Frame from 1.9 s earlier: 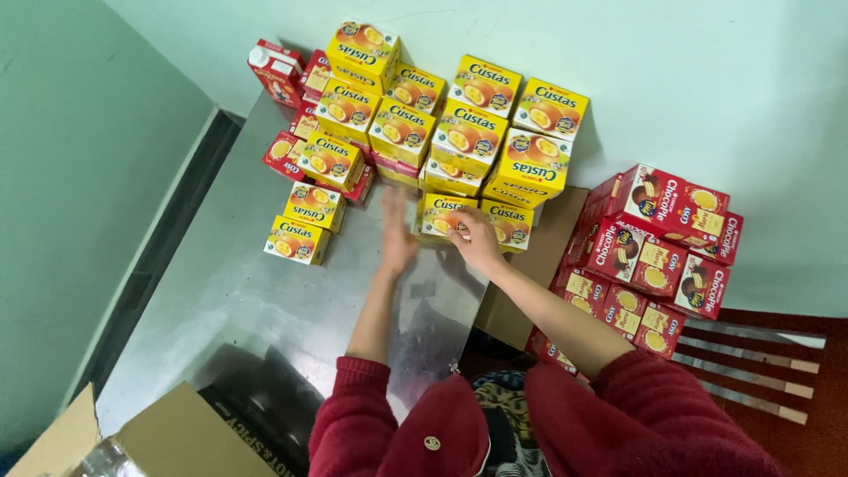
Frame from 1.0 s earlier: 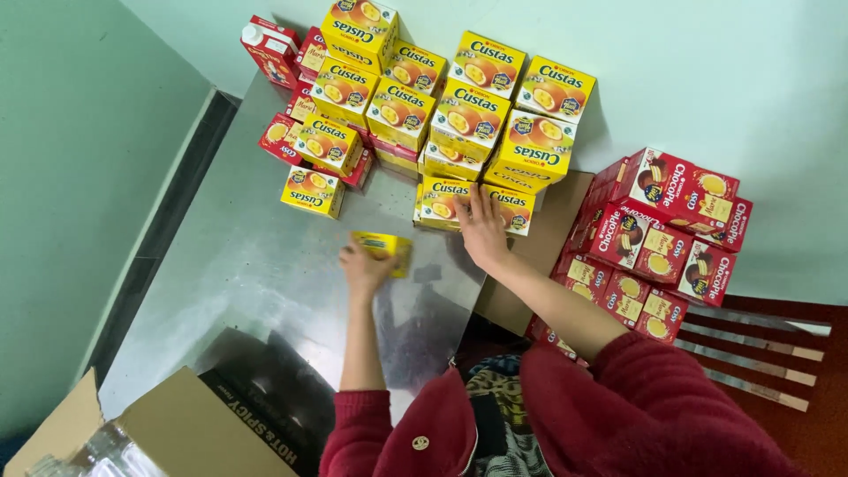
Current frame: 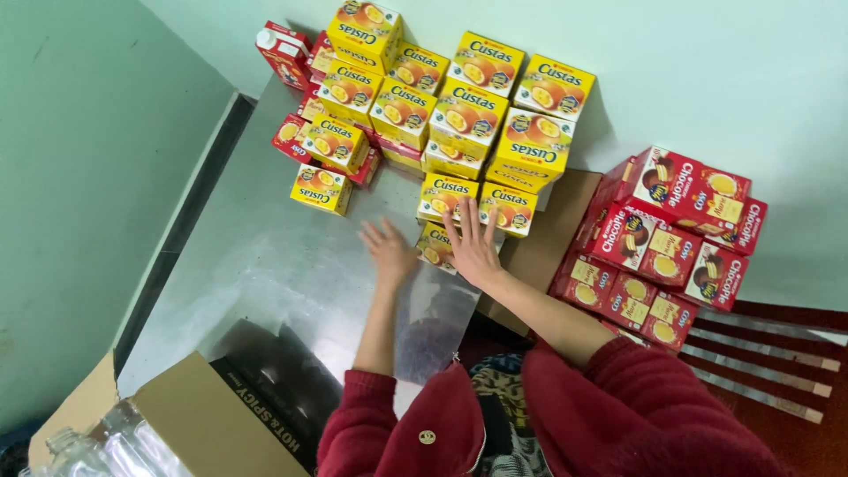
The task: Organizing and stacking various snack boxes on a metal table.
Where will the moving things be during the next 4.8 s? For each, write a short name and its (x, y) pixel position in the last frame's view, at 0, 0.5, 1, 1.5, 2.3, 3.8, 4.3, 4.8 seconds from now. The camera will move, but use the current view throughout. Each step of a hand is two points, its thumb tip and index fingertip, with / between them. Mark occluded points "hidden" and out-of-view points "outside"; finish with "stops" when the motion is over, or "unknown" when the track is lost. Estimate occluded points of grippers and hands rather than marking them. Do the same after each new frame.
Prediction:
small yellow Custas box: (321, 188) (325, 187) (383, 224) (496, 268) (479, 250) stops
yellow Custas box: (335, 142) (335, 142) (335, 142) (335, 142) (335, 142) (457, 208) (512, 198) (512, 196)
left hand: (411, 251)/(379, 217) (348, 202)/(292, 176) (409, 250)/(355, 208) (511, 296)/(485, 247) (450, 242)/(430, 213) (478, 239)/(420, 194) (508, 236)/(486, 191) (442, 194)/(423, 162)
right hand: (449, 248)/(440, 209) (445, 250)/(440, 208) (469, 217)/(469, 196) (494, 264)/(505, 250) (474, 261)/(468, 247) (475, 209)/(484, 191) (516, 216)/(538, 184) (491, 214)/(493, 190)

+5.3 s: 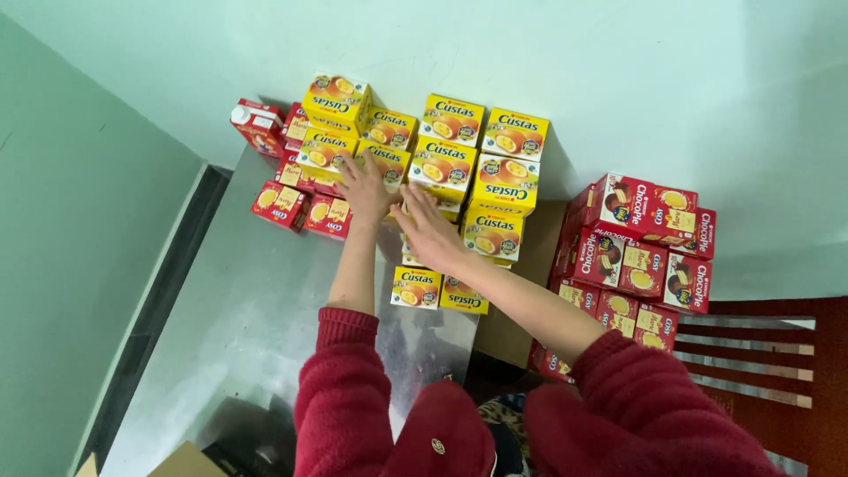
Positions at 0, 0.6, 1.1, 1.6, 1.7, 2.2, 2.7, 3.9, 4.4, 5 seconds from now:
yellow Custas box: (382, 166) (366, 198) (435, 235) stops
yellow Custas box: (326, 151) (326, 151) (326, 151) (326, 151) (326, 151) (339, 146) (327, 215) (475, 289) stops
left hand: (404, 195)/(365, 151) (392, 226)/(329, 182) (455, 263)/(405, 216) (399, 252)/(368, 211) (380, 233)/(337, 195) (364, 174)/(311, 137) (363, 239)/(287, 210) (443, 302)/(429, 280) (372, 199)/(354, 203) (372, 193)/(369, 199)
right hand: (412, 239)/(391, 210) (405, 247)/(404, 201) (441, 256)/(439, 228) (428, 257)/(425, 239) (414, 250)/(406, 233) (363, 211)/(369, 174) (356, 230)/(374, 191) (462, 304)/(460, 274) (382, 221)/(376, 192) (377, 208)/(384, 187)

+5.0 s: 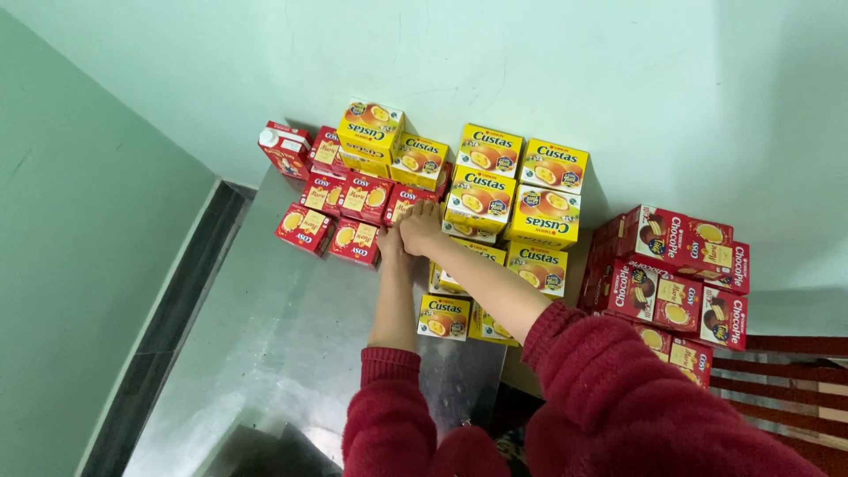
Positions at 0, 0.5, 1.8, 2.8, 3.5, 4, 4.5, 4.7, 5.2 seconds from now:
red Cosy Marie biscuit box: (409, 205) (385, 231) (766, 281) (776, 256) (769, 268) stops
large yellow Custas box: (371, 127) (371, 127) (371, 127) (371, 127) (371, 129) (377, 131) (527, 164) (579, 171) (574, 157)
left hand: (400, 212)/(395, 217) (377, 239)/(370, 232) (707, 317)/(710, 268) (658, 315)/(662, 284) (405, 161)/(342, 123) (403, 156)/(335, 121) (543, 204)/(484, 147) (577, 208)/(540, 148) (539, 219)/(528, 169)
right hand: (403, 227)/(412, 205) (390, 249)/(376, 201) (789, 302)/(778, 302) (720, 253)/(765, 232) (442, 224)/(434, 187) (447, 192)/(455, 163) (540, 172)/(557, 148) (584, 177)/(603, 152) (570, 182)/(596, 143)

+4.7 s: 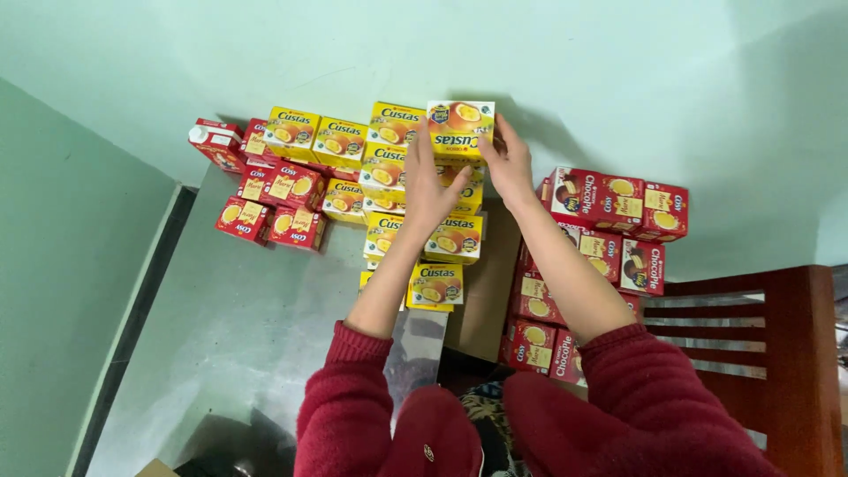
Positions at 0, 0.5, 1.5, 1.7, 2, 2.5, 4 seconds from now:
red Cosy Marie biscuit box: (297, 228) (297, 228) (310, 231) (306, 250) (309, 259) (438, 249) (571, 241)
left hand: (468, 166)/(420, 112) (445, 182)/(425, 135) (334, 245)/(283, 225) (329, 262)/(274, 253) (342, 280)/(269, 264) (439, 269)/(396, 237) (373, 226)/(362, 199)
right hand: (471, 136)/(491, 113) (470, 144)/(487, 105) (343, 283)/(334, 254) (327, 272)/(347, 245) (306, 273)/(334, 230) (453, 271)/(464, 222) (416, 239)/(411, 207)

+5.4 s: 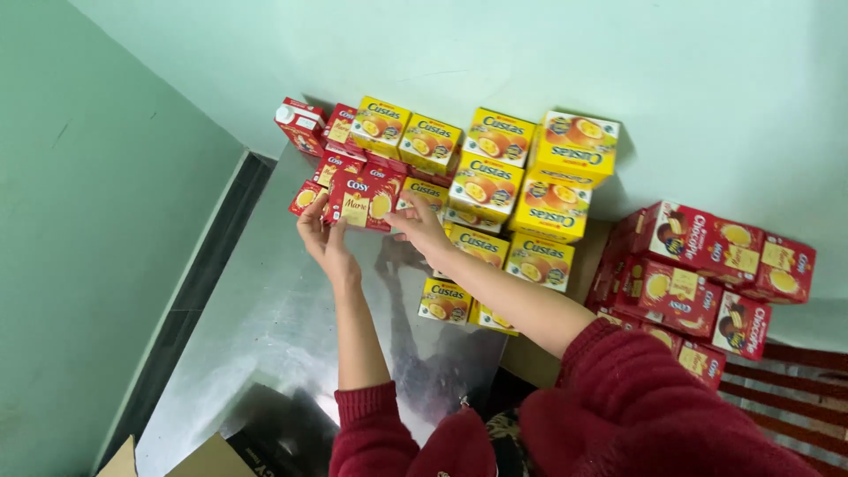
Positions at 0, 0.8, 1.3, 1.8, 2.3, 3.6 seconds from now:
red Cosy Marie biscuit box: (673, 293) (673, 293) (652, 288) (667, 293) stops
red Cosy Marie biscuit box: (364, 200) (759, 322) (716, 319) (740, 315) (733, 315) (733, 315)
left hand: (343, 219)/(317, 204) (688, 360)/(703, 308) (643, 337)/(664, 299) (651, 343)/(668, 307) (495, 256)/(493, 228) (358, 203)/(327, 171)
right hand: (382, 215)/(405, 195) (766, 316)/(816, 299) (731, 316)/(760, 301) (734, 287)/(775, 274) (533, 243)/(543, 220) (370, 217)/(377, 176)

